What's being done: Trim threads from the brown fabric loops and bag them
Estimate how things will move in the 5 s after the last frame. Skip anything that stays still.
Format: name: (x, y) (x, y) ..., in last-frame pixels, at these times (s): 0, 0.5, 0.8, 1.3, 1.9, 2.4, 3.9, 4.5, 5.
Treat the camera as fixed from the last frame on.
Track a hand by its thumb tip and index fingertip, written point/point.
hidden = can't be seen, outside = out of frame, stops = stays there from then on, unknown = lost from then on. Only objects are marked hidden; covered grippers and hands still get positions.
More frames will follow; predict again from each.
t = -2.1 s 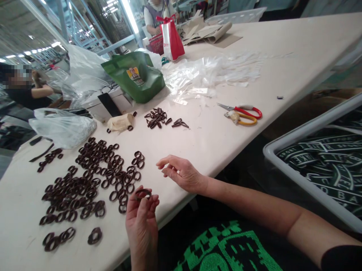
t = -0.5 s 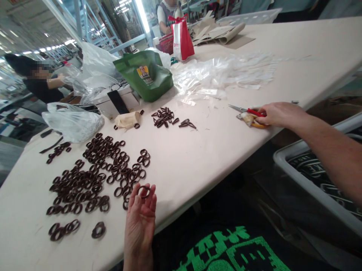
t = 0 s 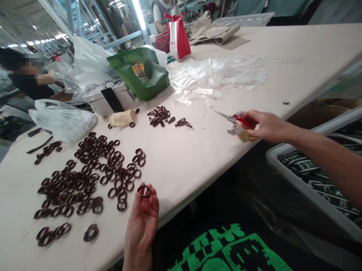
red and yellow scissors: (240, 123) (200, 173) (197, 175) (193, 175) (192, 177) (193, 177) (209, 106) (209, 107) hidden
brown fabric loop: (144, 191) (155, 191) (158, 191) (163, 193) (163, 193) (166, 193) (157, 177) (160, 174) (151, 160)
left hand: (141, 191)/(141, 185) (151, 191)/(150, 185) (154, 190)/(153, 185) (161, 190)/(158, 185) (161, 188)/(160, 186) (164, 187)/(162, 187) (118, 195)/(107, 189) (133, 190)/(126, 175) (93, 192)/(87, 182)
right hand: (240, 131)/(238, 123) (197, 178)/(198, 165) (195, 178)/(200, 167) (194, 173)/(198, 169) (194, 170)/(200, 171) (196, 179)/(200, 173) (209, 112)/(204, 109) (148, 168)/(141, 159) (141, 157)/(136, 148)

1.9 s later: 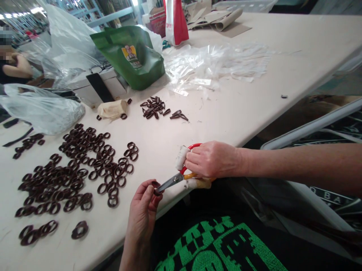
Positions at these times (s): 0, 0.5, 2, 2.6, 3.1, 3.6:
red and yellow scissors: (187, 173) (188, 173) (207, 96) (207, 98) hidden hidden
brown fabric loop: (157, 188) (160, 188) (150, 171) (154, 168) (144, 154) (148, 154)
left hand: (153, 184)/(153, 182) (157, 183)/(155, 182) (108, 191)/(97, 185) (124, 185)/(117, 170) (81, 188)/(73, 178) (18, 220)/(32, 210)
right hand: (189, 166)/(196, 166) (191, 174)/(195, 168) (206, 103)/(201, 100) (140, 162)/(133, 153) (134, 151)/(127, 142) (136, 149)/(130, 145)

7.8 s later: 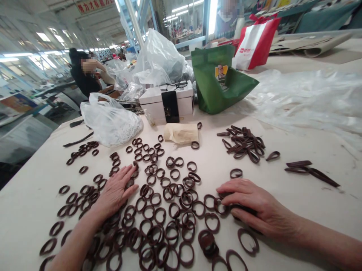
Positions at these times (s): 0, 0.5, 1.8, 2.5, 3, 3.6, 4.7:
left hand: (134, 185)/(134, 170) (147, 176)/(148, 163) outside outside outside outside outside
right hand: (233, 209)/(224, 208) (232, 208)/(223, 207) (230, 210)/(222, 208) outside/(299, 262) outside outside outside

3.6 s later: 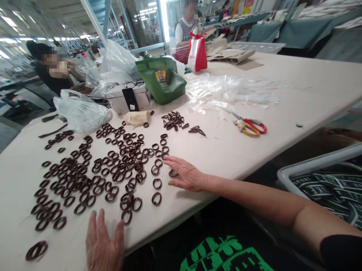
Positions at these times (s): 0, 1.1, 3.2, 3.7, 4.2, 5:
brown fabric loop: hidden hidden (164, 135) (164, 135) (159, 148) (159, 152)
left hand: (119, 221)/(98, 211) (115, 210)/(89, 201) unknown
right hand: (169, 184)/(163, 163) (178, 189)/(175, 182) (169, 167)/(164, 160) (169, 140)/(165, 138) (159, 149)/(159, 147) (163, 157)/(163, 154)

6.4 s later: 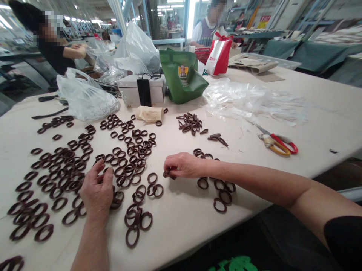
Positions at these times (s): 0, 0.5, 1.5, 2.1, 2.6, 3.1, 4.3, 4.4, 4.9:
coiled brown fabric loops: (169, 173) (161, 195) (191, 185) hidden hidden hidden hidden hidden hidden
left hand: (110, 168)/(102, 160) (109, 168)/(102, 160) (104, 169)/(100, 160) (103, 170)/(96, 160) (121, 219)/(118, 207) (142, 204)/(138, 199) (138, 198)/(136, 195) (138, 197)/(136, 195) (155, 193)/(153, 192)
right hand: (171, 173)/(167, 175) (158, 196)/(154, 194) (134, 254)/(124, 236) (159, 238)/(155, 223) (165, 229)/(161, 217) (165, 228)/(163, 217) (171, 203)/(171, 195) (172, 197)/(172, 192) (236, 152)/(230, 145)

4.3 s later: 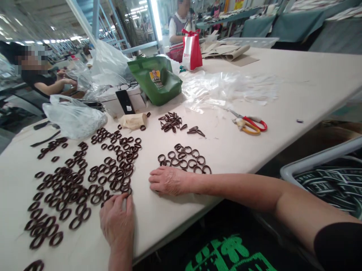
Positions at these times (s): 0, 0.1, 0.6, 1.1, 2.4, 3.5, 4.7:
red and yellow scissors: (248, 123) (248, 123) (248, 123) (248, 123) (248, 123) (248, 123) (267, 119)
brown fabric loop: hidden hidden hidden (172, 153) (218, 158) (215, 167) (177, 173)
left hand: (128, 196)/(127, 195) (128, 196)/(127, 195) (139, 189)/(139, 189) (176, 151)/(176, 152) (221, 162)/(210, 152) (220, 167)/(207, 167) (180, 174)/(170, 165)
right hand: (157, 195)/(157, 189) (157, 190)/(158, 186) (205, 140)/(199, 135) (223, 145)/(218, 140) (223, 155)/(218, 152) (239, 154)/(237, 156) (262, 130)/(262, 127)

